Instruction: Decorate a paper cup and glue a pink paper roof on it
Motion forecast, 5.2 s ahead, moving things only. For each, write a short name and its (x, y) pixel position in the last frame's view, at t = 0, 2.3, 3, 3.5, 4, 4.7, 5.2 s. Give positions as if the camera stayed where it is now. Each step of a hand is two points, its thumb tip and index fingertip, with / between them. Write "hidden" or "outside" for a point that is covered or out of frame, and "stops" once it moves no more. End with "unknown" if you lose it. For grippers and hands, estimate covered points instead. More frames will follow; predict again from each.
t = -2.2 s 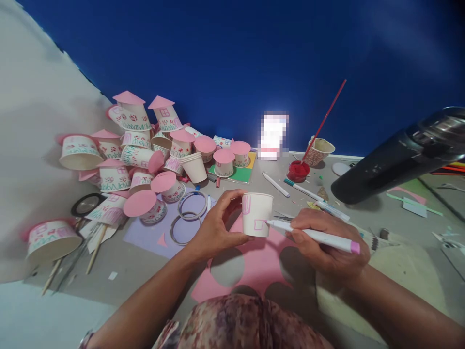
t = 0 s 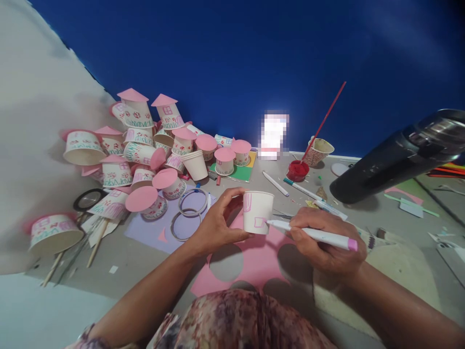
white paper cup with drawn windows: (258, 212) (259, 215) (258, 215) (258, 215) (258, 213) (260, 221) (254, 200)
white marker with pink end: (312, 234) (305, 239) (308, 240) (304, 241) (309, 239) (293, 212) (280, 230)
left hand: (255, 237)/(249, 193) (258, 236)/(252, 196) (256, 235)/(252, 197) (257, 236)/(252, 197) (255, 234)/(251, 196) (253, 239)/(252, 191) (267, 235)/(249, 191)
right hand: (295, 225)/(289, 236) (289, 230)/(284, 242) (291, 231)/(287, 243) (289, 230)/(285, 243) (292, 230)/(285, 241) (281, 212)/(278, 207) (270, 224)/(268, 218)

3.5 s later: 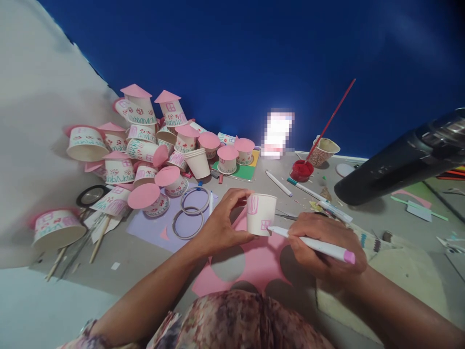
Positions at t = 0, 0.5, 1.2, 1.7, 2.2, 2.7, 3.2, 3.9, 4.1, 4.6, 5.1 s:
white paper cup with drawn windows: (261, 214) (261, 213) (263, 221) (257, 200) (246, 196) (263, 212) (258, 209) (241, 189) (243, 188) (235, 187) (237, 185)
white marker with pink end: (312, 243) (316, 242) (299, 211) (286, 229) (307, 239) (292, 194) (284, 198) (305, 190) (303, 192) (270, 191) (269, 205)
white marker with teal end: (311, 192) (311, 192) (311, 192) (311, 192) (311, 192) (311, 192) (311, 192) (311, 192) (311, 192) (311, 192) (304, 185)
left hand: (260, 236)/(255, 196) (258, 234)/(254, 195) (256, 239)/(255, 190) (271, 236)/(252, 190) (250, 212)/(236, 180) (243, 229)/(257, 190) (256, 228)/(254, 191) (239, 203)/(230, 174) (241, 204)/(230, 173) (232, 193)/(221, 172) (238, 197)/(226, 174)
right hand: (295, 231)/(290, 244) (297, 232)/(290, 243) (285, 212)/(283, 207) (274, 224)/(272, 218) (288, 230)/(278, 233) (272, 235)/(277, 186) (271, 225)/(270, 190) (298, 187)/(293, 189) (291, 193)/(287, 190) (281, 206)/(266, 198) (311, 187)/(310, 190)

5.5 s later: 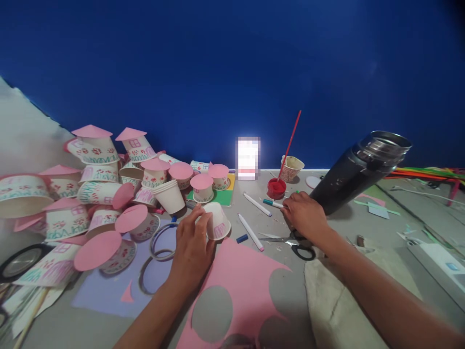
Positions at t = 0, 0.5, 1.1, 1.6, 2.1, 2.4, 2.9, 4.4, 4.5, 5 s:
white paper cup with drawn windows: (217, 221) (213, 237) (213, 237) (215, 227) (218, 234) (217, 239) (221, 249) stops
white marker with teal end: (280, 206) (257, 252) (261, 233) (270, 219) (272, 236) (272, 245) (256, 274) (261, 277) (261, 273) (268, 271)
teal marker cap: (268, 202) (236, 255) (188, 269) (216, 264) stops
left hand: (208, 232)/(211, 214) (235, 259)/(235, 244) (180, 272)/(186, 271) (218, 244)/(218, 211) (225, 248)/(222, 213) (228, 250)/(226, 216) (236, 263)/(230, 221) (236, 265)/(229, 226) (236, 263)/(230, 227) (228, 259)/(226, 226)
right hand: (284, 207)/(286, 211) (261, 249)/(258, 247) (267, 232)/(260, 236) (268, 222)/(262, 211) (264, 241)/(260, 231) (264, 247)/(259, 240) (253, 269)/(246, 272) (256, 272)/(250, 274) (259, 269)/(251, 272) (264, 264)/(256, 269)

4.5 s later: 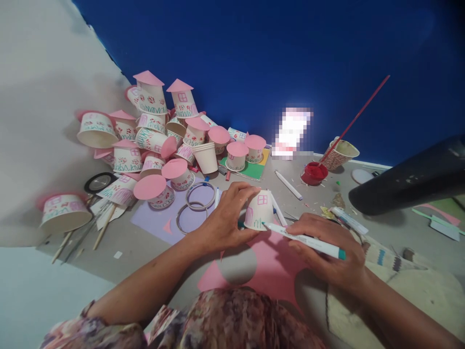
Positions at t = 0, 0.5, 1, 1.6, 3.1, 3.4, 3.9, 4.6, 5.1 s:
white paper cup with drawn windows: (259, 210) (261, 208) (264, 205) (268, 202) (267, 205) (267, 207) (272, 205) (284, 218) (266, 198)
white marker with teal end: (305, 239) (313, 240) (322, 233) (331, 232) (331, 235) (327, 234) (329, 204) (300, 205) (321, 229)
left hand: (263, 228)/(265, 193) (256, 222)/(261, 191) (252, 225)/(255, 187) (255, 222)/(256, 184) (256, 225)/(255, 186) (254, 226)/(259, 187) (259, 230)/(257, 186) (260, 233)/(277, 192) (258, 217)/(262, 183)
right hand: (292, 237)/(285, 237) (299, 235)/(291, 236) (308, 231)/(303, 230) (316, 230)/(312, 228) (314, 231)/(311, 231) (310, 233)/(308, 230) (307, 214)/(308, 195) (277, 245)/(284, 196) (303, 226)/(298, 223)

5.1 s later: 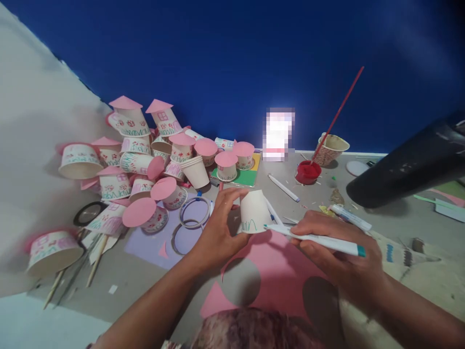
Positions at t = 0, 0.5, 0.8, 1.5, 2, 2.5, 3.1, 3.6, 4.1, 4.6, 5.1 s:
white paper cup with drawn windows: (255, 211) (258, 216) (259, 215) (262, 213) (262, 211) (262, 212) (261, 212) (262, 214) stops
white marker with teal end: (315, 239) (307, 241) (312, 240) (328, 231) (338, 231) (341, 222) (345, 227) (343, 227) (345, 227) (346, 229) (341, 233)
left hand: (254, 228)/(252, 193) (250, 235)/(256, 197) (252, 234)/(255, 196) (260, 238)/(252, 194) (262, 238)/(252, 194) (264, 238)/(250, 194) (266, 240)/(250, 192) (267, 244)/(252, 195) stops
right hand: (297, 238)/(290, 236) (291, 242)/(287, 243) (295, 239)/(292, 239) (314, 232)/(310, 230) (325, 231)/(317, 229) (334, 219)/(322, 219) (340, 226)/(322, 224) (338, 226)/(320, 225) (340, 227)/(326, 224) (339, 226)/(322, 226) (335, 229)/(319, 233)

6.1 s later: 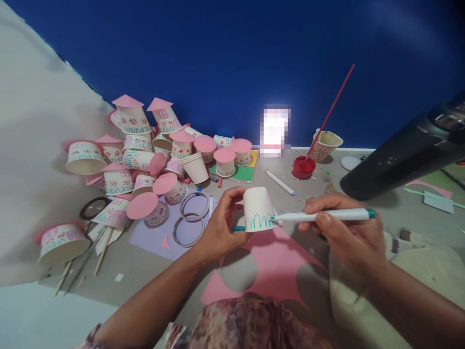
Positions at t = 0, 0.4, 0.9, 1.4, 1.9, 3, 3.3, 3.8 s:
white paper cup with drawn windows: (259, 209) (258, 212) (257, 214) (255, 216) (255, 220) (261, 229) (269, 215) (256, 209)
white marker with teal end: (324, 216) (317, 222) (319, 224) (311, 229) (308, 234) (281, 208) (293, 198) (334, 226)
left hand: (253, 234)/(248, 194) (249, 235)/(249, 195) (250, 235)/(249, 196) (254, 237)/(254, 198) (255, 238)/(256, 199) (275, 263)/(265, 203) (263, 252)/(255, 191) (246, 231)/(246, 192)
right hand: (313, 214)/(304, 215) (302, 224)/(298, 220) (308, 226)/(300, 221) (298, 230)/(293, 229) (293, 234)/(286, 231) (270, 242)/(264, 209) (281, 242)/(284, 192) (321, 227)/(302, 213)

